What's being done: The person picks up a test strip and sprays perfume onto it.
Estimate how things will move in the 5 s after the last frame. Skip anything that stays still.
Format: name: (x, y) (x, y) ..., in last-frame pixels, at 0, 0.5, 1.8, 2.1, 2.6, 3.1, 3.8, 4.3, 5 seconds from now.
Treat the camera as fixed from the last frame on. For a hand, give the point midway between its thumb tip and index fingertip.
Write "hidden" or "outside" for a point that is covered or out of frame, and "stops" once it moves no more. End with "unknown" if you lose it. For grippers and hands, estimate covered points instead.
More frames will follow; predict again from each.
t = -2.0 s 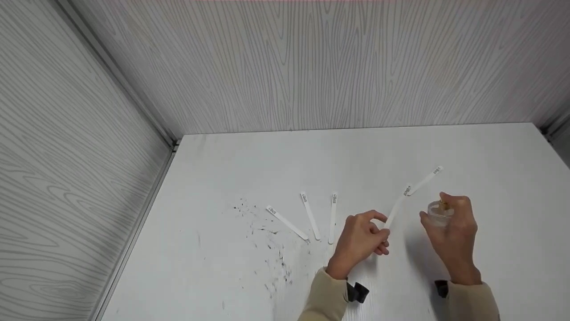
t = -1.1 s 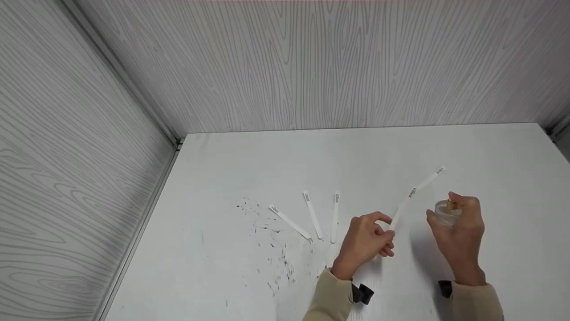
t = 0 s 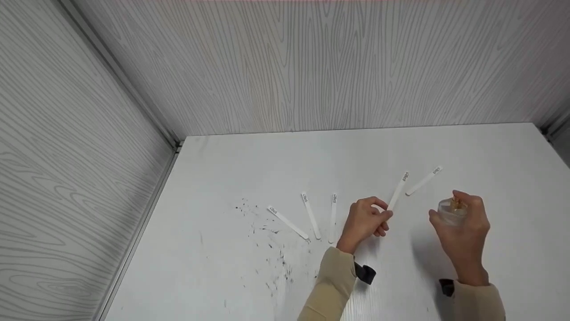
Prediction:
white paper test strip: (398, 191) (398, 183) (404, 175) (406, 177) (403, 176) (410, 179) stops
left hand: (387, 207) (387, 199) (392, 188) (391, 188) (390, 185) (389, 181) (385, 190) (375, 191) (361, 197)

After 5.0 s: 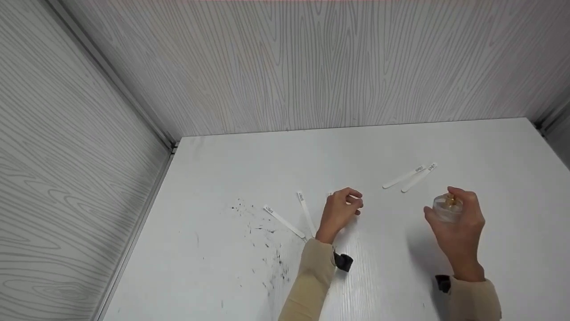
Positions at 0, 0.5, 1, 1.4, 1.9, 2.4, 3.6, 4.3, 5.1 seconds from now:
white paper test strip: (330, 193) (330, 193) (330, 193) (330, 193) (330, 193) (330, 193) (341, 214) stops
left hand: (357, 195) (345, 199) (333, 201) (326, 204) (322, 207) (321, 211) (321, 215) (321, 221) (319, 222)

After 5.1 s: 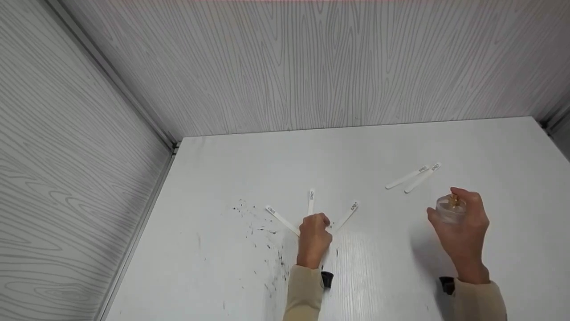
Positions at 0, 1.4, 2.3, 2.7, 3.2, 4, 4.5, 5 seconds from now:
clear glass perfume bottle: (451, 208) (450, 207) (445, 209) (441, 209) (433, 211) stops
white paper test strip: (344, 218) (350, 204) (362, 207) (368, 208) (374, 209) (383, 209) stops
left hand: (321, 223) (340, 212) (354, 216) (359, 218) (365, 220) (374, 220) stops
right hand: (438, 195) (439, 194) (432, 196) (428, 196) (420, 199) stops

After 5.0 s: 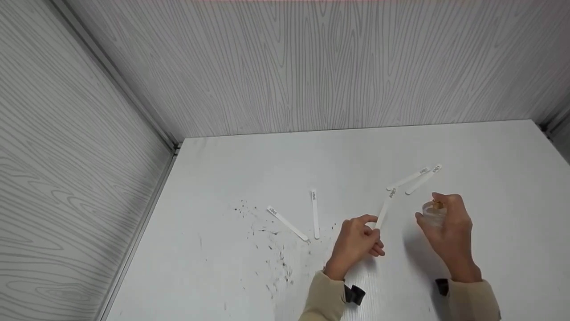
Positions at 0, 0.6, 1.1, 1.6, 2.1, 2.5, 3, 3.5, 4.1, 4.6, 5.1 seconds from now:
white paper test strip: (384, 210) (385, 211) (385, 211) (384, 210) (383, 210) (373, 206) (373, 194) (374, 189) (371, 183) (374, 182) (383, 174)
left hand: (376, 222) (376, 222) (376, 222) (376, 221) (376, 220) (366, 217) (365, 205) (365, 199) (362, 192) (361, 188) (364, 180)

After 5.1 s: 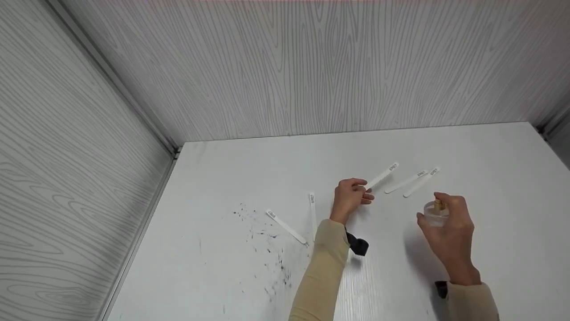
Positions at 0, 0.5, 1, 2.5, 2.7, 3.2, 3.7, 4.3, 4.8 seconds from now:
left hand: (362, 183) (364, 179) (372, 183) (365, 189) (363, 190) (351, 190) (342, 195) (324, 199) (312, 203)

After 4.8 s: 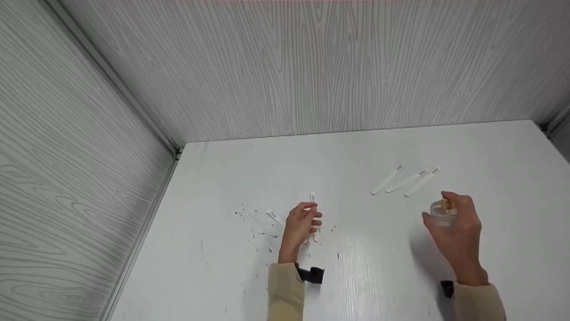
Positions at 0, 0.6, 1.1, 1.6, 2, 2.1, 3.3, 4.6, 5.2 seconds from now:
white paper test strip: (314, 215) (314, 215) (313, 216) (317, 215) (324, 216) (326, 219) (328, 222) (343, 209) (352, 215)
left hand: (313, 202) (303, 211) (309, 217) (307, 219) (305, 218) (305, 218) (305, 223) (334, 215) (346, 218)

